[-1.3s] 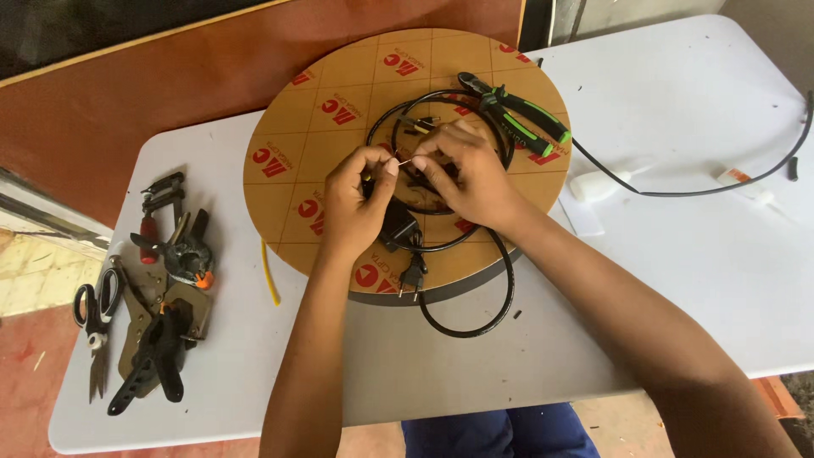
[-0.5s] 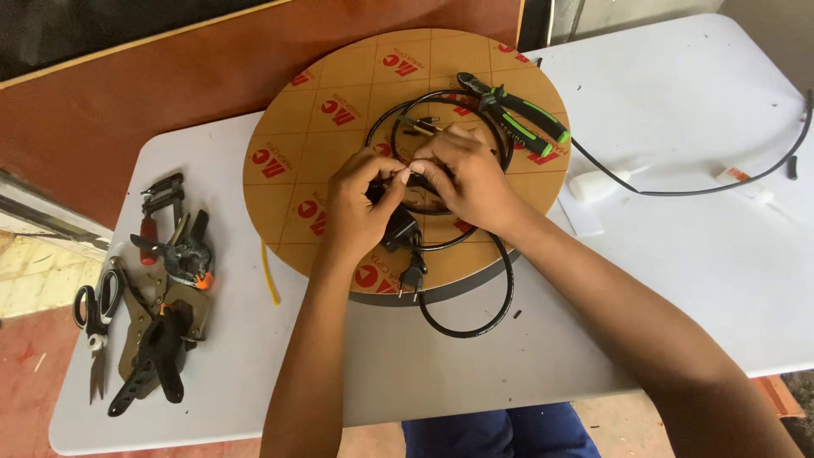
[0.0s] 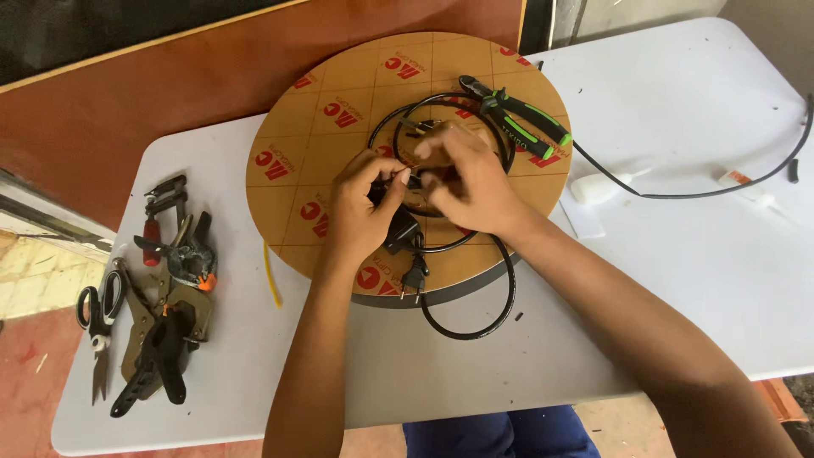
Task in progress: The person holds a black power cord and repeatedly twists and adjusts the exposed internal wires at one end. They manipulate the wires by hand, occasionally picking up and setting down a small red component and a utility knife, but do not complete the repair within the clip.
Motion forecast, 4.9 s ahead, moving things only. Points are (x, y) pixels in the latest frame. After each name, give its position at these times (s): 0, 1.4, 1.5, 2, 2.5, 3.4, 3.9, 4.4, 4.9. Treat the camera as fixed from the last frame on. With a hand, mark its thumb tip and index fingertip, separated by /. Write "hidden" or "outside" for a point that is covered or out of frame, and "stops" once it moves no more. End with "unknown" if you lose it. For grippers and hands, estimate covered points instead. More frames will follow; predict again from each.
left hand: (404, 170)/(407, 173) (401, 166)/(400, 169) (402, 166)/(401, 170) (398, 164)/(397, 168) (401, 166)/(402, 169) (333, 147)/(334, 134) (328, 149)/(328, 150) (361, 148)/(350, 146) (390, 164)/(379, 154)
right hand: (427, 177)/(422, 160) (412, 171)/(414, 167) (415, 165)/(412, 169) (403, 189)/(414, 163) (415, 165)/(419, 179) (384, 262)/(387, 211) (397, 212)/(396, 198) (390, 228)/(386, 213) (399, 163)/(410, 127)

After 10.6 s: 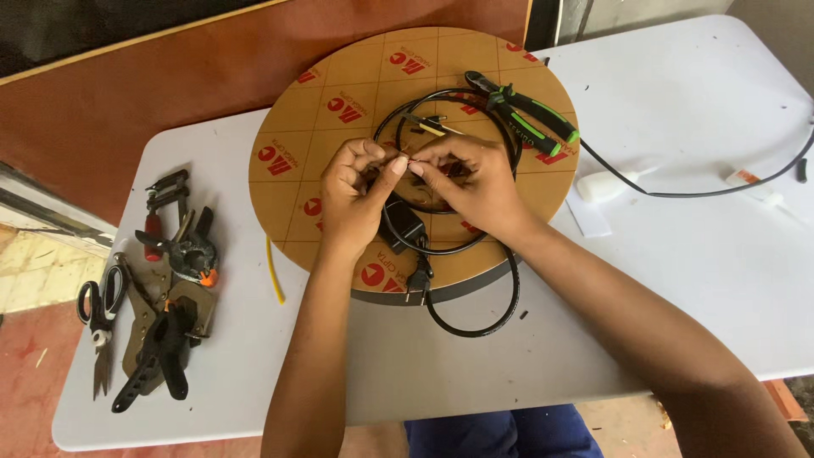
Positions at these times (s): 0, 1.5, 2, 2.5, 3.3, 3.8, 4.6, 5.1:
left hand: (402, 162)/(385, 155) (408, 166)/(378, 168) (402, 162)/(370, 163) (407, 164)/(375, 165) (409, 165)/(375, 165) (403, 162)/(371, 162) (402, 160)/(367, 160) (402, 159)/(364, 158)

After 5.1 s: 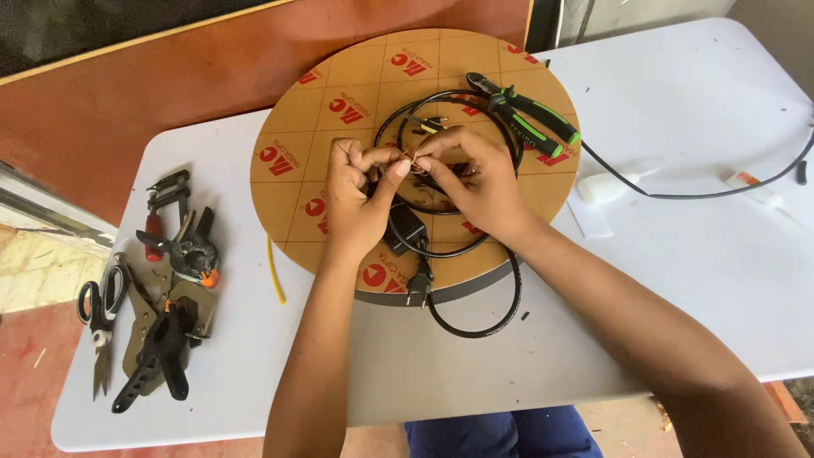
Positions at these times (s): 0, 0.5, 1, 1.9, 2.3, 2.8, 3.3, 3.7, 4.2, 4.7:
left hand: (404, 160)/(366, 159) (406, 161)/(367, 156) (401, 161)/(364, 155) (391, 152)/(351, 150) (400, 158)/(364, 156) (410, 164)/(369, 153) (403, 159)/(404, 162) (406, 158)/(391, 160) (401, 158)/(394, 161) (402, 162)/(403, 161)
right hand: (416, 160)/(417, 147) (416, 163)/(409, 154) (418, 166)/(426, 153) (415, 169)/(419, 159) (413, 166)/(408, 161) (417, 175)/(431, 143) (414, 174)/(413, 154) (413, 176)/(421, 151) (411, 170)/(412, 160) (415, 166)/(413, 159)

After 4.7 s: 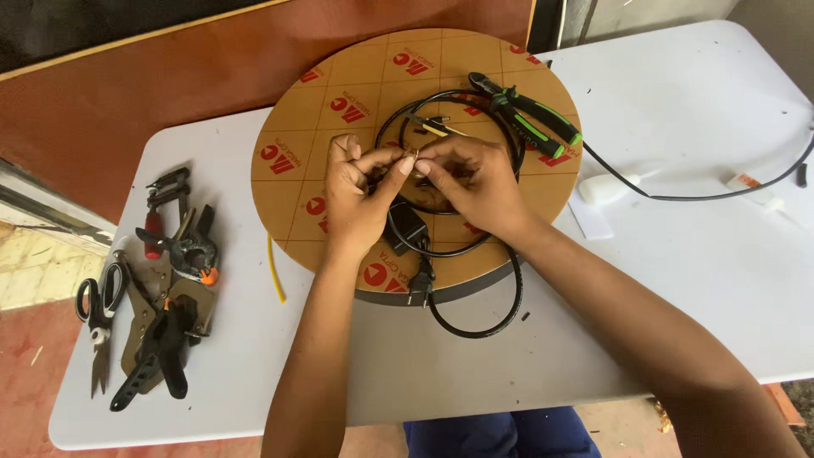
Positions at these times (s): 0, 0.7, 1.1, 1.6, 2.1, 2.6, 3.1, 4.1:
left hand: (405, 161)/(406, 160) (404, 160)/(380, 160) (407, 161)/(366, 155) (404, 155)/(360, 152) (407, 157)/(368, 152) (417, 164)/(372, 154) (408, 160)/(361, 151) (410, 163)/(364, 155)
right hand: (418, 165)/(416, 159) (426, 157)/(418, 156) (422, 156)/(414, 173) (403, 189)/(403, 186) (424, 153)/(415, 173) (423, 171)/(430, 177) (432, 146)/(417, 176) (416, 165)/(413, 162)

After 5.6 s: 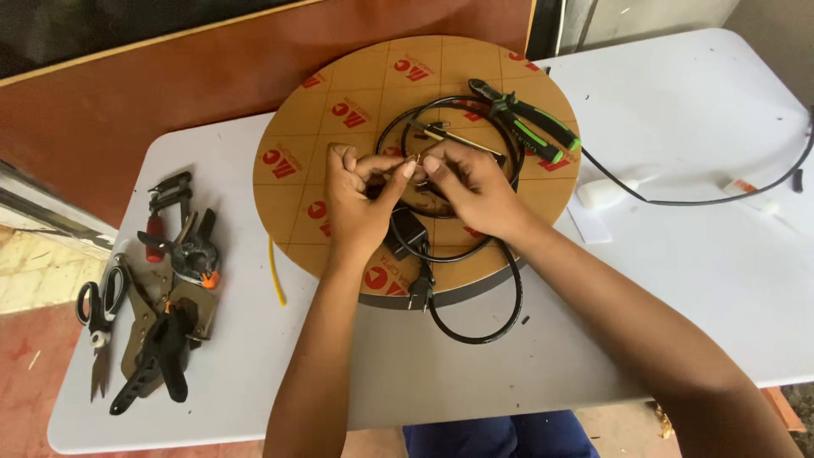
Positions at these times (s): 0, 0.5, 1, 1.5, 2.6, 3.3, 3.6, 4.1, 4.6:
right hand: (426, 157)/(414, 168) (425, 160)/(424, 175) (422, 164)/(427, 171) (425, 161)/(422, 165) (430, 156)/(420, 178) (421, 172)/(420, 173) (422, 166)/(416, 173) (424, 173)/(417, 175) (425, 161)/(421, 168)

